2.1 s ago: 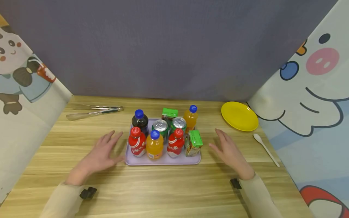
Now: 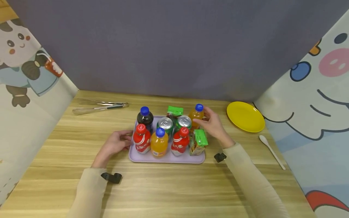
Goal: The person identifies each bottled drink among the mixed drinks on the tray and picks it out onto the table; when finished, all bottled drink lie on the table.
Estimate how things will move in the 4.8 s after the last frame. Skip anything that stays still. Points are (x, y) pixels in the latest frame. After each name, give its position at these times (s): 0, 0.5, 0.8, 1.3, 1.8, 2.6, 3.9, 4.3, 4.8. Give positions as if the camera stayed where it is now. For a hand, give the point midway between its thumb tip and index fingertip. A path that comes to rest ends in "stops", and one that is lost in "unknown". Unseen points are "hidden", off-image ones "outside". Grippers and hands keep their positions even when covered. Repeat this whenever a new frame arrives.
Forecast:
orange soda bottle with blue cap: (197, 116) (200, 116) (206, 114) (212, 116) stops
right hand: (197, 113) (201, 112) (208, 109) (216, 111) (216, 113) (219, 113) (200, 123) (190, 131) (182, 138)

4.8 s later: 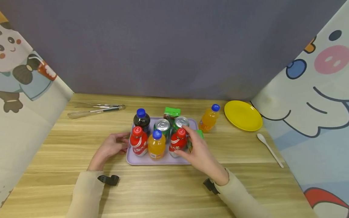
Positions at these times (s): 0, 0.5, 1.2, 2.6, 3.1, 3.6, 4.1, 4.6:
red and white drink bottle: (178, 143) (178, 143) (178, 144) (219, 123) (229, 124) (228, 122) (226, 121) (225, 120)
right hand: (180, 140) (179, 141) (178, 141) (224, 119) (233, 119) stops

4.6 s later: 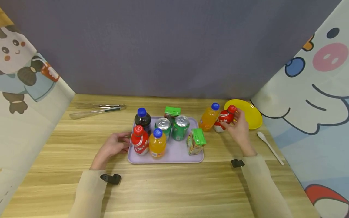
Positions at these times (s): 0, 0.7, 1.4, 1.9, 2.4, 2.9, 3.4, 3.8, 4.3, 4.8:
orange soda bottle with blue cap: (158, 144) (158, 144) (158, 144) (158, 144) (158, 144) (158, 143) (160, 145) (164, 144) (179, 134) (205, 122)
right hand: (232, 115) (234, 119) (195, 127) (168, 138) (160, 140) (158, 141) (160, 142) (165, 140) (181, 130) (210, 116)

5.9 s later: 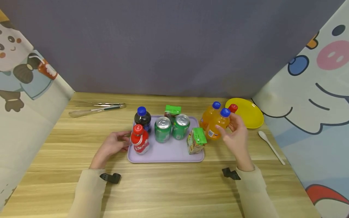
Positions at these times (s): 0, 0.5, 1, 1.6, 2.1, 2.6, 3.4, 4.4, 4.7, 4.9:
right hand: (224, 120) (219, 126) (220, 126) (227, 122) (219, 121) (183, 128) (149, 139) (138, 138) (141, 140) (144, 140)

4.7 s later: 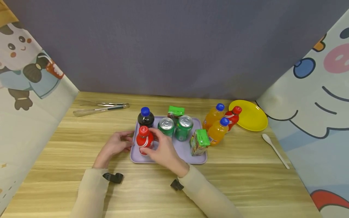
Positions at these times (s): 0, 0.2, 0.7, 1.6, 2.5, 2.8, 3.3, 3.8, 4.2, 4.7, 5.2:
red and white drink bottle: (145, 140) (148, 140) (161, 141) (205, 130) (239, 135) (239, 133) (235, 134) stops
right hand: (144, 140) (147, 140) (161, 141) (207, 130) (243, 133) (244, 131) (238, 132) (243, 128) (249, 124) (238, 119) (195, 122)

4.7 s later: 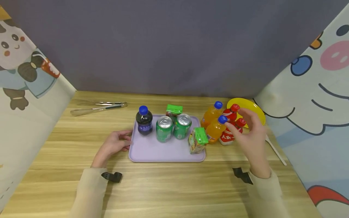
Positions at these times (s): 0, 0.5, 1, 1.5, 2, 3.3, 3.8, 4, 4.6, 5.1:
dark cola bottle with blue cap: (145, 120) (145, 120) (145, 120) (145, 120) (144, 120) (143, 119) (145, 117) (150, 117) (174, 125) (194, 131)
right hand: (236, 118) (194, 120) (167, 122) (152, 118) (142, 115) (141, 116) (143, 114) (147, 115) (174, 122) (198, 129)

